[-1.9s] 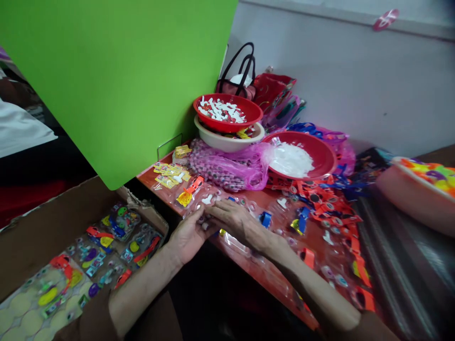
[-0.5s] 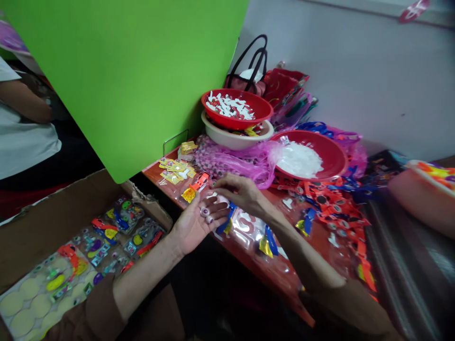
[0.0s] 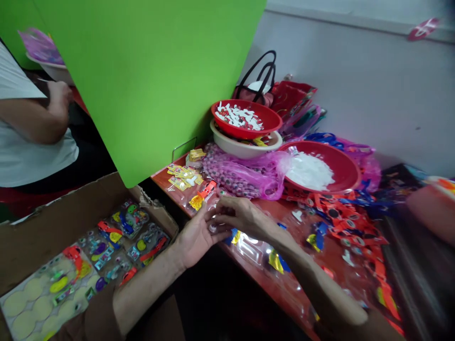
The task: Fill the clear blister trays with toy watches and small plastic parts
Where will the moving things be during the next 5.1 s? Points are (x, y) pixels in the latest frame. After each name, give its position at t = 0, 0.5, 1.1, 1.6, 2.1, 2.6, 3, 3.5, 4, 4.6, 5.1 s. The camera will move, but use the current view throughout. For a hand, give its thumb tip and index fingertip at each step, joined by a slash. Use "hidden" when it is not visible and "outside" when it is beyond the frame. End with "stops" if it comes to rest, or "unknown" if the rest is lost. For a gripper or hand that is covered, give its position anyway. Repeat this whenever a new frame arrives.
small eyeball beads: (213, 226) (201, 221) (195, 212) (205, 201) (205, 197) (200, 166) (196, 158) hidden hidden hidden hidden
left hand: (207, 203)/(224, 208) (193, 197)/(210, 200) (186, 188)/(206, 191) (202, 195)/(212, 194) (208, 197)/(208, 200) (201, 168)/(199, 166) (195, 160)/(195, 156) (191, 169)/(194, 163) (195, 170)/(200, 167) (216, 288)/(216, 276) outside
right hand: (217, 218)/(215, 219) (208, 168)/(211, 172) (204, 172)/(204, 174) (209, 199)/(207, 197) (204, 204)/(208, 202) (198, 170)/(200, 170) (197, 161)/(199, 160) (196, 168)/(196, 167) (240, 163)/(241, 168) outside (233, 337)/(235, 325)

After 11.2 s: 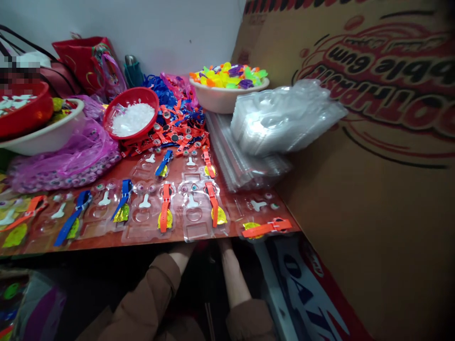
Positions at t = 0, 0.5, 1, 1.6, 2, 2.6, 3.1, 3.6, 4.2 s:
bunch of teal-capped clear capsules: hidden hidden (177, 264) (179, 281) (185, 281) (193, 277) (180, 278) stops
teal-capped clear capsule: hidden hidden (216, 289) (231, 275) (264, 208) (255, 205) stops
teal-capped clear capsule: hidden hidden hidden hidden hidden hidden (218, 224) (236, 195) (186, 193)

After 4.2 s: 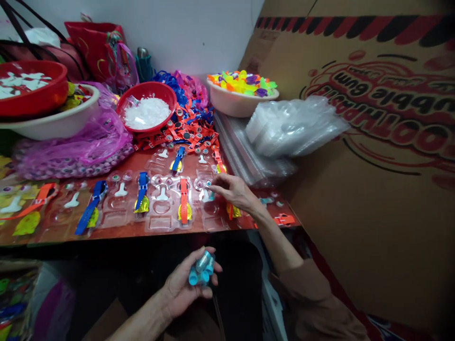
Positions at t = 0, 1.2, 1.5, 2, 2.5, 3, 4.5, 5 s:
bunch of teal-capped clear capsules: (202, 270) (161, 258) (146, 265) (136, 258) (126, 266) (107, 274) (99, 252) (109, 252)
teal-capped clear capsule: (209, 188) hidden hidden (204, 198) stops
teal-capped clear capsule: hidden (179, 216) (170, 192) (162, 197) stops
left hand: (204, 248)/(213, 251) (161, 235)/(173, 231) (149, 240)/(158, 238) (135, 234)/(148, 232) (127, 236)/(135, 239) (106, 247)/(121, 243) (95, 233)/(106, 231) (108, 236)/(116, 229)
right hand: (210, 187)/(213, 189) (173, 223)/(170, 215) (160, 198)/(161, 194) (156, 203)/(153, 206) (128, 255)/(121, 248) (112, 190)/(118, 190) (61, 277)/(54, 275) (161, 152)/(161, 152)

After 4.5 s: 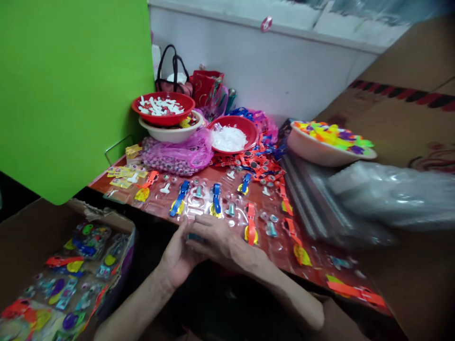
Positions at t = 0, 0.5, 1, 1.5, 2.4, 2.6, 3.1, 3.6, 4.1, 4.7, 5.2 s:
bunch of teal-capped clear capsules: (193, 237) (198, 240) (198, 236) (203, 246) (207, 267) (201, 265) (197, 263) (198, 264) (198, 258) (197, 251) (199, 251)
teal-capped clear capsule: hidden hidden hidden hidden (274, 183) (268, 187) (266, 189) stops
left hand: (190, 220)/(202, 222) (198, 226)/(204, 223) (197, 221)/(206, 219) (200, 225)/(212, 229) (217, 253)/(212, 243) (210, 247)/(208, 243) (204, 243)/(204, 242) (204, 244)/(205, 243) (194, 234)/(206, 237) (193, 226)/(206, 227) (197, 227)/(209, 226)
right hand: (189, 244)/(182, 240) (239, 172)/(238, 171) (234, 174)/(229, 177) (214, 233)/(201, 231) (275, 181)/(278, 182) (268, 182)/(272, 185) (267, 185)/(270, 188) stops

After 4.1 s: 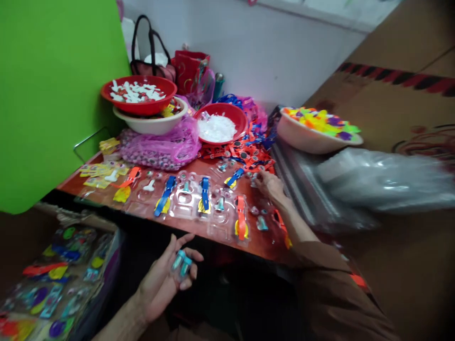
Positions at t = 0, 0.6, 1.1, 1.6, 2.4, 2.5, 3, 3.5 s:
bunch of teal-capped clear capsules: (182, 262) (179, 256) (182, 256) (183, 257) (150, 261) (146, 261) (128, 249) (118, 241)
left hand: (178, 237)/(192, 238) (174, 230)/(190, 228) (179, 230)/(193, 227) (177, 231)/(194, 230) (137, 227)/(160, 238) (127, 223)/(153, 233) (109, 219)/(138, 215) (98, 214)/(126, 210)
right hand: (254, 181)/(254, 181) (255, 178)/(257, 181) (254, 179)/(256, 181) (252, 178)/(249, 179) (145, 261)/(137, 272) (134, 242)/(130, 246) (136, 179)/(142, 181) (145, 181)/(147, 185)

